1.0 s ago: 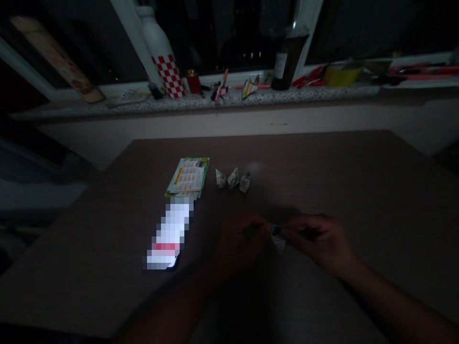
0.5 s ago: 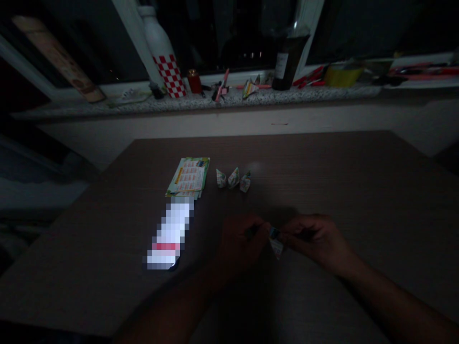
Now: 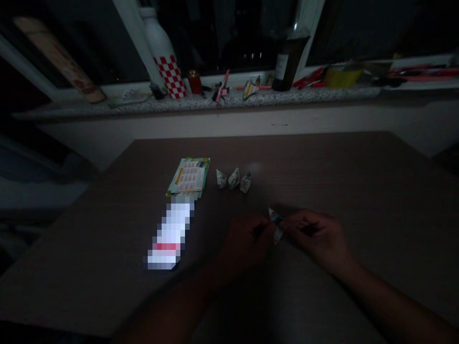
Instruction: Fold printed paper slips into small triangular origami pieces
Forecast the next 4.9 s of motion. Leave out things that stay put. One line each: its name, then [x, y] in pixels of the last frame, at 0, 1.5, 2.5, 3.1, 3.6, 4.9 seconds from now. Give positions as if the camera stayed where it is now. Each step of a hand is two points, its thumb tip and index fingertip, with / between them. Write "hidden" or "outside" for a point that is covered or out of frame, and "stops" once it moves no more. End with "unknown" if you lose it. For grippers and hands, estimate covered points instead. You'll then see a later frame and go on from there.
folded printed paper slip: [275, 225] [279, 213] [279, 213] [274, 219] [271, 226] [276, 221]
left hand: [275, 226]/[274, 237] [278, 229]/[273, 243] [273, 224]/[272, 232] [270, 221]/[271, 228] [270, 220]/[266, 234] [278, 228]/[273, 234]
right hand: [281, 225]/[282, 229] [283, 217]/[284, 219] [282, 221]/[284, 222] [279, 225]/[280, 226] [277, 230]/[278, 233] [276, 231]/[282, 235]

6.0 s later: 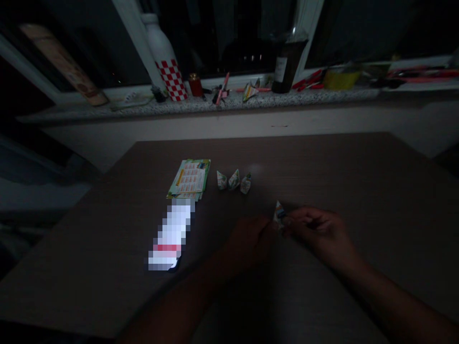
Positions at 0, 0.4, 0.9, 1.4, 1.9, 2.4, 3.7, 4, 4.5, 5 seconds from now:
folded printed paper slip: [279, 216] [273, 225] [274, 229] [273, 232] [277, 234] [272, 229] [271, 226] [272, 226] [274, 228] [276, 228]
left hand: [277, 226]/[269, 240] [270, 217]/[269, 234] [273, 215]/[273, 236] [273, 217]/[277, 247] [276, 219]/[282, 248] [266, 213]/[270, 236] [273, 222]/[271, 237] [275, 222]/[272, 240] [271, 220]/[272, 236] [270, 219]/[274, 221]
right hand: [283, 220]/[284, 225] [278, 227]/[278, 230] [280, 234]/[281, 243] [280, 236]/[277, 244] [283, 239]/[281, 249] [280, 232]/[279, 240] [279, 221]/[278, 230] [276, 223]/[278, 230] [282, 222]/[282, 230] [281, 222]/[282, 229]

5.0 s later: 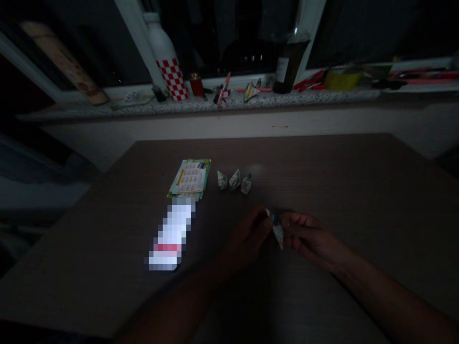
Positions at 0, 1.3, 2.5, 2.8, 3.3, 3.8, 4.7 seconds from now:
folded printed paper slip: [277, 228] [274, 221] [285, 226] [286, 225] [286, 230] [283, 237] [290, 232]
left hand: [271, 220]/[275, 221] [276, 227]/[280, 214] [277, 232]/[290, 215] [274, 228]/[284, 214] [276, 229]/[281, 227] [277, 230]/[277, 235] [285, 244]/[286, 225]
right hand: [283, 223]/[283, 230] [279, 233]/[267, 225] [285, 229]/[273, 224] [288, 235]/[276, 220] [293, 236]/[286, 238] [278, 243]/[280, 257] [286, 232]/[284, 242]

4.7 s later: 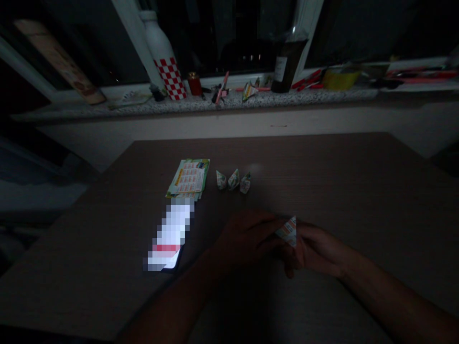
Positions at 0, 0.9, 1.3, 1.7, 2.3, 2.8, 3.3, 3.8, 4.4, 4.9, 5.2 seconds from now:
folded printed paper slip: [288, 231] [274, 217] [278, 221] [278, 223] [280, 225] [277, 228] [279, 230] [279, 234] [279, 231] [276, 229] [265, 216]
left hand: [284, 244]/[285, 224] [273, 227]/[273, 217] [277, 230]/[279, 224] [280, 231]/[279, 229] [281, 231]/[281, 233] [279, 231]/[276, 233] [283, 227]/[279, 235] [275, 229]/[275, 237] [273, 225]/[272, 235] [272, 222]/[271, 233] [261, 212]/[264, 218]
right hand: [285, 231]/[283, 241] [300, 217]/[286, 203] [286, 230]/[283, 215] [287, 226]/[283, 218] [287, 224]/[284, 224] [279, 229]/[276, 224] [281, 226]/[278, 229] [279, 225]/[279, 230] [278, 223]/[277, 230] [278, 219]/[275, 228] [274, 224]/[273, 224]

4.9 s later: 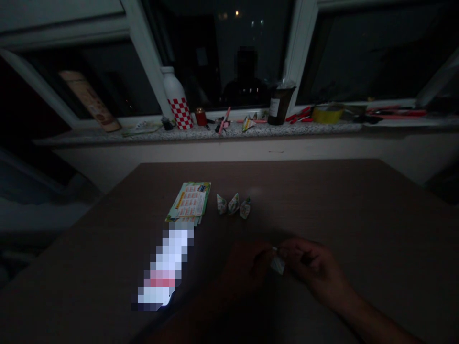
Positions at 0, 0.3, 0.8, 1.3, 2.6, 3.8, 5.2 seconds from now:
folded printed paper slip: [278, 261] [266, 246] [272, 256] [271, 259] [275, 256] [277, 259] [277, 246]
left hand: [273, 253]/[273, 265] [262, 241]/[265, 248] [272, 256]/[273, 254] [271, 255]/[270, 263] [272, 254]/[274, 259] [275, 252]/[276, 262] [274, 253]/[273, 248]
right hand: [278, 250]/[277, 260] [275, 256]/[274, 256] [276, 256]/[268, 256] [277, 253]/[272, 255] [279, 257]/[275, 261] [279, 257]/[275, 258] [279, 253]/[276, 250]

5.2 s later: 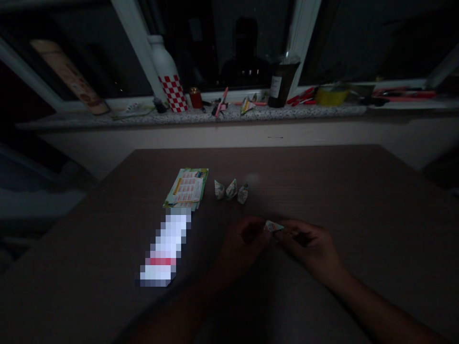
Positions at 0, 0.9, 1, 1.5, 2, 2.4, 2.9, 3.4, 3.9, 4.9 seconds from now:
folded printed paper slip: [273, 227] [273, 247] [273, 247] [274, 248] [278, 236] [291, 236] [292, 245] [280, 242] [276, 242] [269, 247]
left hand: [271, 233]/[269, 230] [269, 240]/[269, 245] [270, 241]/[270, 245] [265, 237]/[265, 241] [261, 238]/[260, 241] [279, 261]/[278, 260] [288, 260]/[284, 258] [279, 242]/[279, 250] [275, 241]/[272, 247] [273, 244]/[268, 244]
right hand: [276, 234]/[272, 231] [276, 243]/[274, 251] [276, 243]/[275, 252] [279, 239]/[276, 244] [290, 224]/[287, 225] [301, 218]/[299, 221] [297, 223]/[295, 223] [288, 227]/[284, 225] [279, 242]/[288, 260] [288, 234]/[282, 233]

